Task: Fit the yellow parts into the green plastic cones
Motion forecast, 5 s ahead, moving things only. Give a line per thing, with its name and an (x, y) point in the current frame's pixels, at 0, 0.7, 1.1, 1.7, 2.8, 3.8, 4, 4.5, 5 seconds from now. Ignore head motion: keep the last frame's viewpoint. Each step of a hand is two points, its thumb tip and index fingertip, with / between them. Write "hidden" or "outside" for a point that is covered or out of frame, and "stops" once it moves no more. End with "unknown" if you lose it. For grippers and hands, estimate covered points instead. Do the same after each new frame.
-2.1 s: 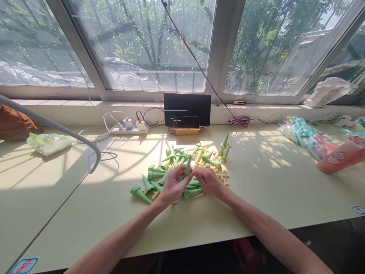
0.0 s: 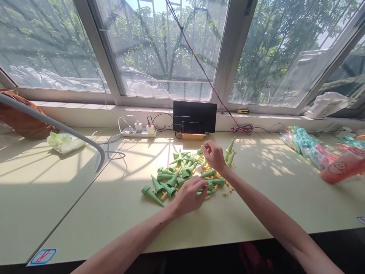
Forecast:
green plastic cone: hidden hidden hidden hidden (189, 171) (192, 177) (192, 176) (191, 166) (190, 163)
left hand: (206, 188)/(210, 189) (207, 188)/(208, 191) (206, 188)/(208, 191) (206, 188)/(207, 191) (210, 195)/(204, 204) (196, 175)/(196, 175) (195, 175)/(195, 174) (187, 167)/(189, 167) (185, 167)/(187, 167)
right hand: (203, 146)/(203, 149) (200, 148)/(202, 152) (201, 147)/(200, 151) (205, 150)/(206, 149) (192, 175)/(194, 174) (201, 182)/(194, 175) (198, 181)/(192, 175) (201, 173)/(199, 166) (197, 173)/(194, 176)

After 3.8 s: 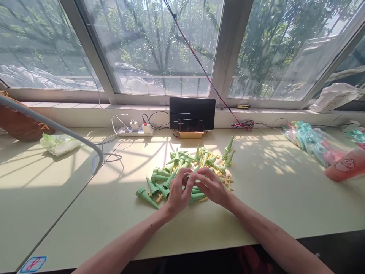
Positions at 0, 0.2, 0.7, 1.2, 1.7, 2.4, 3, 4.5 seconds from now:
green plastic cone: (189, 178) (189, 177) (188, 166) (187, 163) (187, 163) (187, 164) (190, 167) (190, 162)
small yellow valve: hidden hidden hidden hidden hidden (192, 178) (198, 170) (198, 168)
left hand: (193, 176)/(194, 176) (192, 175)/(193, 175) (184, 168)/(186, 168) (182, 167)/(184, 167) (182, 167)/(184, 167) (183, 166)/(184, 167) (185, 166)/(188, 169) (186, 164)/(190, 170)
right hand: (198, 182)/(191, 176) (195, 182)/(189, 176) (198, 173)/(196, 166) (195, 173)/(192, 176) (193, 178)/(192, 180) (195, 176)/(195, 181) (200, 172)/(197, 171) (201, 170)/(199, 171)

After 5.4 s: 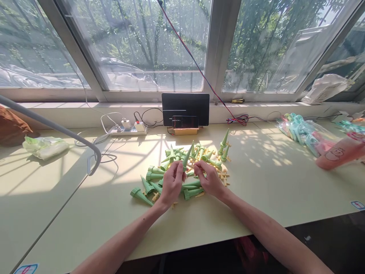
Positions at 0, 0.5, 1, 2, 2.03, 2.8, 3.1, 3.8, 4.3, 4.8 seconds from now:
left hand: (183, 164)/(186, 168) (183, 164)/(187, 166) (183, 163)/(186, 170) (185, 165)/(187, 172) (185, 166)/(188, 173) (184, 165)/(185, 174) (185, 166)/(186, 174) (188, 167)/(189, 169) stops
right hand: (196, 167)/(195, 172) (195, 167)/(194, 165) (194, 170)/(190, 163) (197, 167)/(191, 167) (197, 167)/(191, 167) (197, 168)/(191, 168) (196, 169)/(193, 171) (193, 170)/(196, 176) (193, 170)/(196, 177) (193, 168)/(194, 174)

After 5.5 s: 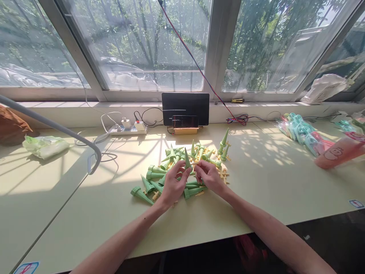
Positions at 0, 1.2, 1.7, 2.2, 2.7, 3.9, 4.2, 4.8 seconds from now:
green plastic cone: (187, 161) (188, 165) (190, 166) (188, 171) (189, 169) (189, 168) stops
left hand: (191, 169)/(191, 167) (193, 171)/(190, 164) (183, 165)/(190, 181) (187, 166)/(191, 183) (193, 172)/(187, 182) (192, 171)/(187, 180) (192, 172)/(187, 180) (188, 171)/(191, 172)
right hand: (195, 166)/(194, 172) (197, 164)/(199, 172) (199, 163)/(199, 170) (198, 166)/(201, 175) (198, 166)/(202, 175) (196, 166)/(198, 175) (196, 167)/(202, 176) (196, 168)/(201, 177)

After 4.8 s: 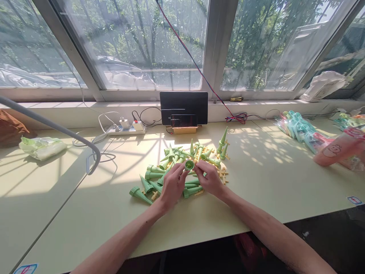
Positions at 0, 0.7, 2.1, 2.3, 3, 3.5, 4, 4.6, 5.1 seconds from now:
left hand: (187, 170)/(191, 171) (182, 163)/(188, 179) (185, 166)/(186, 182) (187, 168)/(184, 182) (191, 171)/(188, 175) (191, 171)/(191, 171) (188, 169)/(191, 161) (183, 166)/(188, 181) (185, 167)/(190, 181)

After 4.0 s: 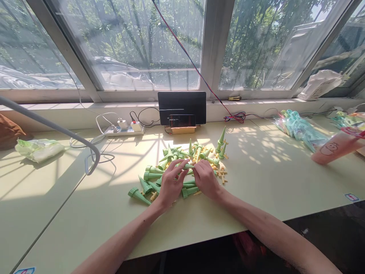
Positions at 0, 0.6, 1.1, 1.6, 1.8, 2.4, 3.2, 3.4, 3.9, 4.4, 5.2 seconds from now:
left hand: (187, 170)/(190, 161) (182, 167)/(187, 181) (184, 167)/(188, 182) (188, 170)/(183, 181) (189, 172)/(184, 180) (188, 172)/(185, 179) (186, 169)/(185, 169) (181, 165)/(187, 176) (182, 164)/(189, 182) (184, 166)/(182, 183) (186, 168)/(183, 177)

